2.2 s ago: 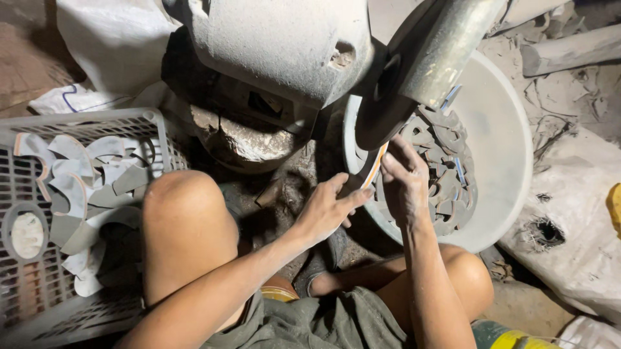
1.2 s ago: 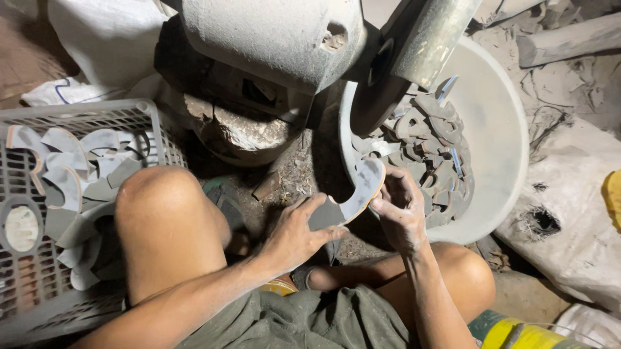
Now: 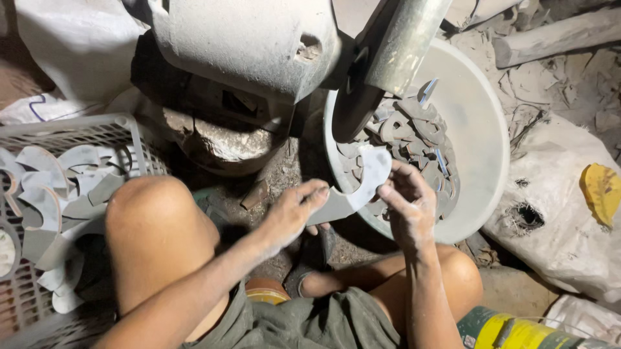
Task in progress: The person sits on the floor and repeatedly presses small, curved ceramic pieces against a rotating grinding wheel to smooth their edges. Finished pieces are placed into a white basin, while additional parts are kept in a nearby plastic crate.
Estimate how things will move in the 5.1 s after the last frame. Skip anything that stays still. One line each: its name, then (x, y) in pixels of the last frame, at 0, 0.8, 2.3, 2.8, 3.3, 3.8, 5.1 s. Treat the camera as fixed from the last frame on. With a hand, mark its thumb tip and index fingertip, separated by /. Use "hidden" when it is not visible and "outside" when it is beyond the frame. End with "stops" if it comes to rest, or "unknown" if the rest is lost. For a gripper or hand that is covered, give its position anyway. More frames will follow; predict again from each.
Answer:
curved gray ceramic piece: (357, 192) (360, 147) (348, 171) (349, 151) (343, 164) (340, 181) (337, 165)
left hand: (330, 196)/(331, 191) (363, 174)/(356, 157) (346, 219)/(336, 205) (355, 176)/(354, 173) (339, 199)/(330, 183) (331, 224)/(319, 202) (330, 207)/(317, 187)
right hand: (382, 188)/(385, 161) (367, 134)/(377, 109) (371, 177)/(382, 144) (373, 125)/(376, 101) (353, 153)/(359, 129) (365, 188)/(371, 158) (343, 163)/(352, 136)

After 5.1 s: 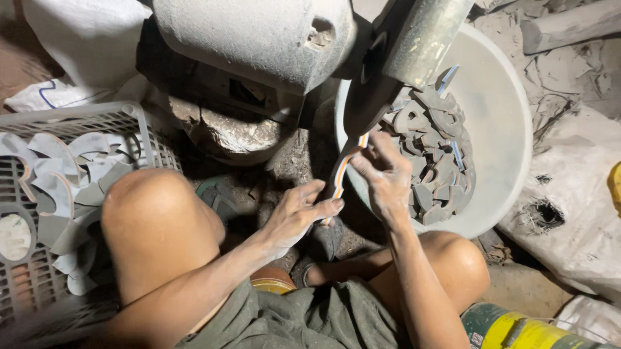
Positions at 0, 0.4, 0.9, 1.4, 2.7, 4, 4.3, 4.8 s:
curved gray ceramic piece: (344, 163) (354, 176) (239, 210) (72, 259) stops
curved gray ceramic piece: hidden hidden hidden hidden (375, 148) (353, 165) (349, 194) (368, 165)
left hand: (336, 207)/(323, 184) (344, 227)/(344, 197) (162, 202)/(228, 149) (331, 244)/(328, 233) (368, 187)/(360, 172) (350, 183)/(331, 165) (343, 234)/(330, 198) (364, 191)/(345, 169)
right hand: (350, 161)/(361, 132) (375, 182)/(386, 152) (419, 149)/(419, 142) (350, 146)/(361, 136) (401, 130)/(387, 116) (366, 147)/(372, 117) (360, 202)/(366, 160) (381, 163)/(386, 127)

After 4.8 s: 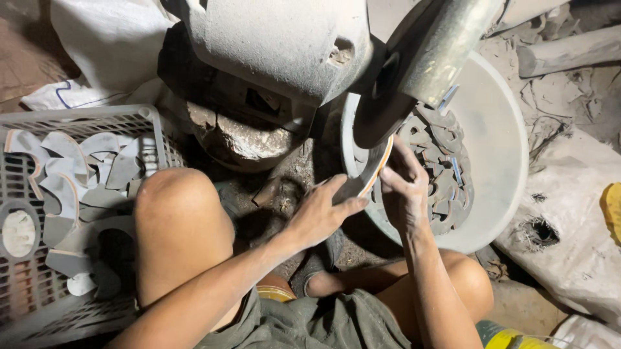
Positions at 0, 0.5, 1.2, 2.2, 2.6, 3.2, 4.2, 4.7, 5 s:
curved gray ceramic piece: (371, 173) (362, 169) (370, 193) (374, 158) (373, 158) (348, 173) (359, 169) (353, 179) (368, 164)
left hand: (367, 198)/(347, 176) (356, 191)/(339, 169) (358, 227)/(339, 183) (380, 178)/(377, 173) (379, 170)/(378, 166) (346, 211)/(330, 191) (359, 193)/(341, 174) (347, 227)/(337, 206) (365, 207)/(357, 195)
right hand: (384, 171)/(389, 136) (371, 156)/(380, 128) (384, 200)/(390, 166) (386, 136)/(396, 105) (385, 130)/(397, 97) (354, 178)/(361, 153) (375, 142)/(378, 126) (378, 186)/(382, 159) (394, 163)/(398, 137)

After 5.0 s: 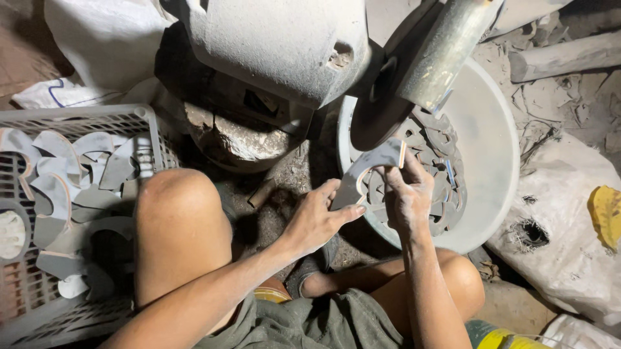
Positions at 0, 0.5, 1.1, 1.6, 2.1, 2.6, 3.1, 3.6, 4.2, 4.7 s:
curved gray ceramic piece: (363, 167) (354, 171) (298, 160) (217, 194) (96, 246) stops
curved gray ceramic piece: hidden hidden hidden hidden (384, 201) (384, 193) (372, 177) (368, 157) (353, 157) (352, 163)
left hand: (361, 209)/(353, 198) (357, 189)/(347, 174) (332, 233)/(353, 194) (272, 229)/(315, 210) (347, 220)/(342, 217) (360, 226)/(354, 184) (359, 215)/(347, 177) (362, 188)/(351, 164) (359, 168)/(356, 180) (354, 181)/(332, 164)
right hand: (390, 166)/(394, 141) (373, 137)/(376, 119) (416, 161)/(423, 145) (382, 217)/(372, 205) (391, 196)/(382, 187) (403, 170)/(402, 156) (368, 196)/(376, 156) (386, 146)/(386, 119) (375, 135)/(373, 116) (368, 143)/(369, 122)

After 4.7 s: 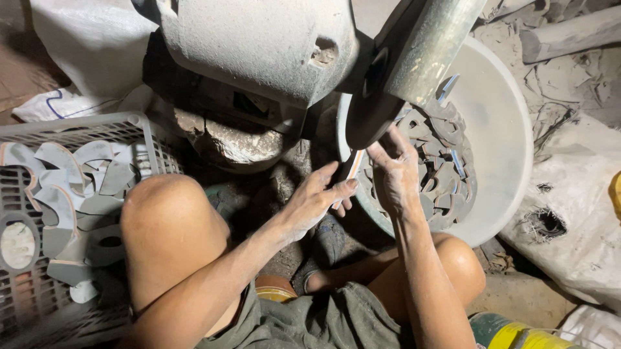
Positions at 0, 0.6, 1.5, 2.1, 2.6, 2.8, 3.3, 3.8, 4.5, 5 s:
curved gray ceramic piece: (352, 165) (359, 208) (352, 173) (347, 208) (383, 181) (375, 152) (365, 160) (366, 159) (342, 193) (367, 164)
left hand: (353, 183)/(334, 165) (348, 251)/(337, 217) (352, 194)/(334, 170) (330, 250)/(316, 210) (346, 212)/(356, 210) (371, 205)/(369, 187) (372, 184)/(369, 175) (371, 179)/(370, 174) (338, 241)/(336, 223) (364, 210)/(358, 196)
right hand: (366, 144)/(368, 122) (378, 214)/(381, 170) (366, 157)/(371, 136) (363, 220)/(368, 184) (392, 182)/(404, 149) (383, 158)/(398, 123) (378, 136)/(387, 111) (377, 130)/(389, 102) (352, 200)/(356, 184) (375, 163)/(382, 139)

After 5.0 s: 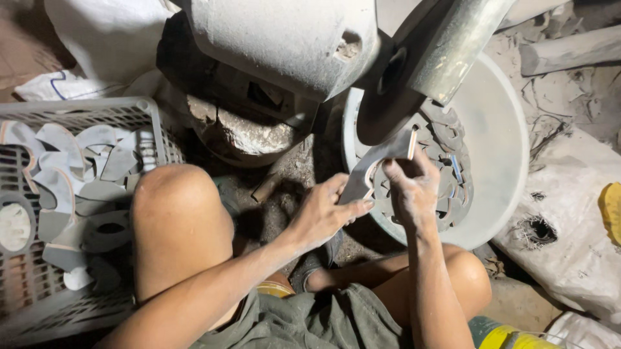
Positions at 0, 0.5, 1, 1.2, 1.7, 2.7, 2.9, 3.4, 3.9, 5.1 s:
curved gray ceramic piece: (375, 161) (371, 157) (368, 160) (364, 163) (356, 168) (364, 162) (364, 160) (362, 157) (349, 178) (352, 163)
left hand: (371, 206)/(363, 192) (376, 175)/(376, 175) (372, 180)/(372, 180) (371, 183)/(368, 182) (357, 199)/(347, 186) (367, 199)/(358, 187) (368, 185)/(356, 180) (367, 181)/(353, 177) (344, 229)/(337, 212) (354, 188)/(331, 173)
right hand: (383, 161)/(390, 138) (386, 129)/(395, 104) (379, 135)/(390, 110) (377, 141)/(386, 117) (367, 156)/(376, 130) (375, 155)/(382, 129) (374, 140)/(380, 118) (375, 135)/(381, 112) (363, 184)/(375, 157) (365, 140)/(372, 123)

